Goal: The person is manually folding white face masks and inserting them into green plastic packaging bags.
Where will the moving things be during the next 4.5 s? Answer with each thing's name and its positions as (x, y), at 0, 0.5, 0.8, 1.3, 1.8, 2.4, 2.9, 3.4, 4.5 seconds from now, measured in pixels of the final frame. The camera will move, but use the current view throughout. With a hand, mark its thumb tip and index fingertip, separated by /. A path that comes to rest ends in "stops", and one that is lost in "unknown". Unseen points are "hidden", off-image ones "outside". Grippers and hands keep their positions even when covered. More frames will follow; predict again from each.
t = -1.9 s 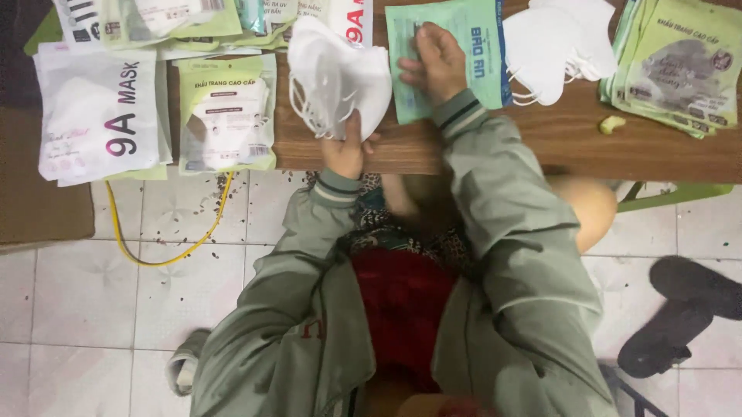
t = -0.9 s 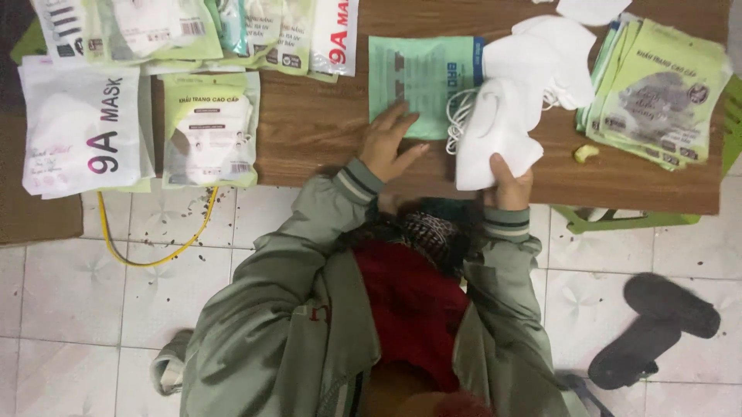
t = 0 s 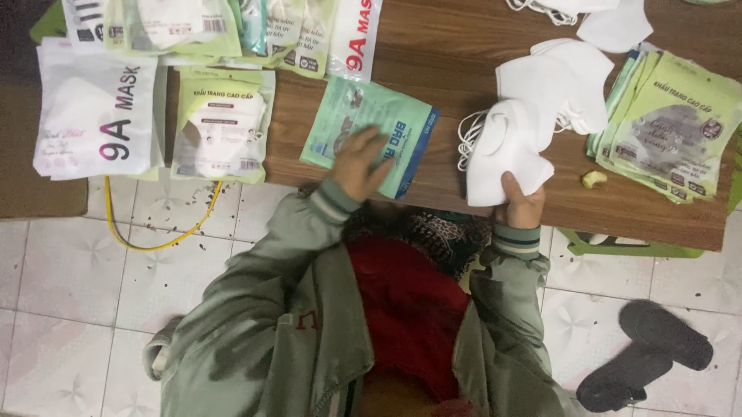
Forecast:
green Bao An packaging bag: (369, 136) (364, 128) (364, 131) (373, 137) (367, 137) (358, 139) (379, 139) (391, 160) (203, 144)
bundle of folded white masks: (507, 153) (505, 159) (500, 160) (426, 151) (412, 153) (424, 171) hidden hidden hidden
left hand: (393, 161)/(390, 137) (400, 166)/(403, 132) (398, 150)/(400, 141) (416, 154)/(412, 141) (404, 140)/(399, 134) (405, 157)/(405, 138) (429, 180)/(427, 159) (388, 168)/(372, 138) (268, 183)/(203, 158)
right hand: (506, 166)/(522, 154) (507, 171)/(519, 157) (499, 173)/(514, 153) (434, 162)/(446, 131) (429, 171)/(409, 143) (432, 160)/(436, 134) (405, 162)/(409, 146) (389, 161)/(390, 143) (369, 166)/(365, 155)

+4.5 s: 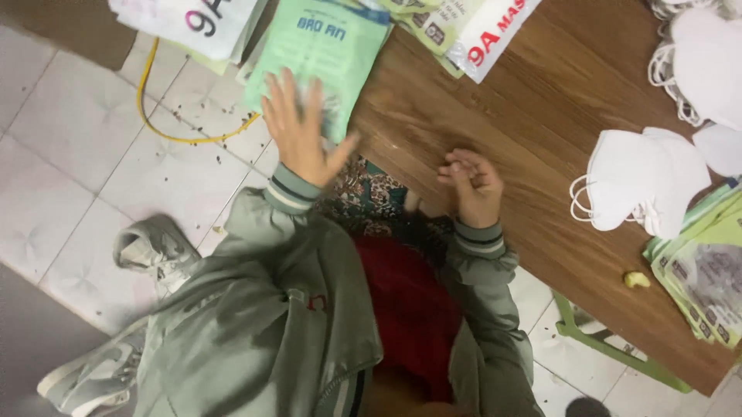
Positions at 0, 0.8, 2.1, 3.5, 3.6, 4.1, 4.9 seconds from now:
green Bao An packaging bag: (315, 64) (319, 47) (322, 41) stops
stack of folded white masks: hidden hidden (567, 152) (545, 154) (546, 153) (547, 162) (544, 156)
left hand: (358, 136)/(311, 79) (360, 131)/(338, 41) (546, 124)/(549, 127) (544, 111)/(551, 122) stops
right hand: (454, 167)/(456, 154) (480, 170)/(484, 160) (560, 158)/(619, 136) (577, 156)/(589, 156) (583, 156)/(594, 155) (596, 164)/(599, 168) (638, 179)/(643, 174)

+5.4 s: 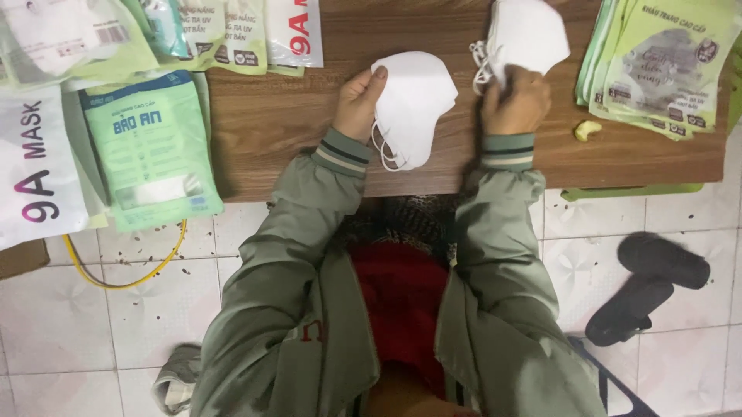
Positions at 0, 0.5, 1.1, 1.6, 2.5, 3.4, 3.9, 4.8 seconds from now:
pile of white masks: (525, 41) (483, 66) (480, 67) (480, 71) (480, 57) (479, 65) (475, 66) (476, 59)
white face mask: hidden hidden hidden hidden hidden hidden (483, 67) (514, 91)
left hand: (382, 69)/(397, 68) (375, 66)/(386, 64) (378, 66)/(390, 64) (380, 67)/(393, 66) (379, 67)/(398, 69) (378, 67)/(362, 35) (386, 78)/(393, 63) (387, 70)/(396, 67)
right hand: (498, 76)/(507, 70) (471, 72)/(524, 37) (504, 62)/(530, 44) (523, 66)/(531, 59) (439, 84)/(439, 81) (482, 73)/(532, 38) (514, 65)/(523, 76) (536, 74)/(538, 75)

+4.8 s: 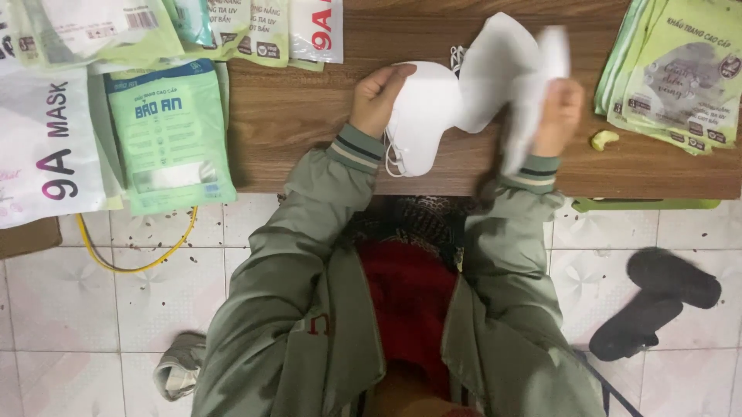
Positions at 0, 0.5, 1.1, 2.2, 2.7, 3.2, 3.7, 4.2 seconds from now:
white face mask: (533, 98) (421, 116) hidden hidden hidden hidden hidden hidden
white face mask: hidden hidden (499, 65) (444, 105) (423, 115) hidden hidden hidden
right hand: (556, 82)/(558, 83) (453, 92)/(455, 89) (498, 64)/(545, 40) (479, 87)/(483, 83) (450, 93)/(452, 87) (510, 57)/(550, 37) (499, 60)/(554, 31) (536, 51)/(548, 52)

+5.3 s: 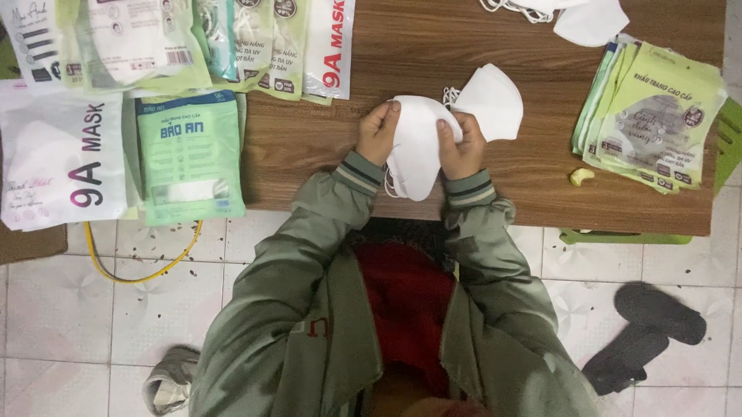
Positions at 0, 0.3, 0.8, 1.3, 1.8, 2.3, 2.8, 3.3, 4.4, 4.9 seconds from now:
pile of white masks: (489, 102) (489, 102) (489, 102) (482, 107) (484, 104) (481, 102) (481, 102) (481, 102) (477, 107) (466, 108)
white face mask: hidden hidden hidden hidden (482, 105) (513, 102) (412, 138) (410, 139) hidden hidden
left hand: (393, 103)/(405, 106) (401, 106)/(410, 102) (407, 118)/(413, 108) (408, 120)/(411, 112) (407, 120)/(412, 112) (405, 116)/(410, 109) (401, 106)/(408, 119) (402, 108)/(406, 113) stops
right hand: (445, 117)/(447, 116) (442, 116)/(443, 115) (486, 112)/(491, 107) (472, 103)/(529, 79) (497, 97)/(521, 81) (554, 105)/(552, 110) (439, 108)/(442, 106) (440, 109)/(443, 106) (494, 101)/(504, 97) (505, 94)/(510, 93)

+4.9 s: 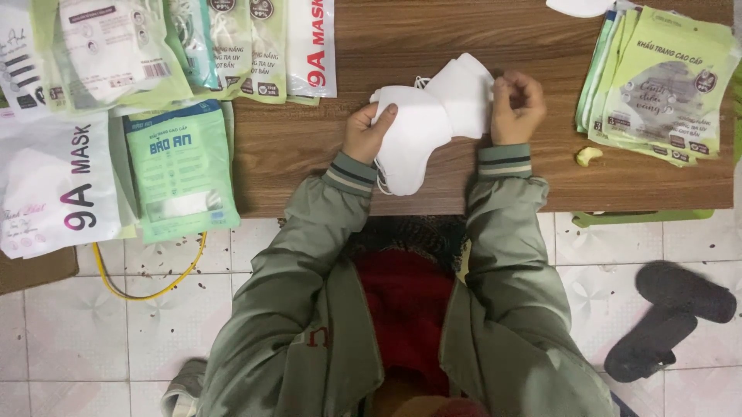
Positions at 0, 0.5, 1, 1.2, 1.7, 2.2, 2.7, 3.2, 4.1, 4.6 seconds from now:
stack of folded white masks: (410, 136) (409, 137) (410, 137) (411, 135) (410, 137) (410, 131) (392, 120) (392, 122) (407, 123) (408, 123)
white face mask: hidden (462, 97) (490, 83) (511, 84) (417, 133) hidden hidden hidden hidden hidden
white face mask: hidden hidden hidden hidden hidden hidden hidden hidden (479, 84) (500, 77)
left hand: (394, 108)/(401, 105) (396, 106)/(400, 109) (392, 104)/(399, 109) (390, 100)/(400, 106) (387, 101)/(401, 113) (390, 100)/(396, 105) (369, 88)/(399, 82) (376, 85)/(402, 86) (385, 94)/(391, 95) (388, 94)/(394, 97)
right hand: (501, 78)/(507, 76) (459, 104)/(484, 86) (526, 83)/(532, 81) (547, 80)/(542, 84) (440, 104)/(440, 102) (468, 94)/(489, 78) (457, 103)/(498, 69) (456, 104)/(487, 82) (512, 79)/(516, 70) (536, 81)/(537, 73)

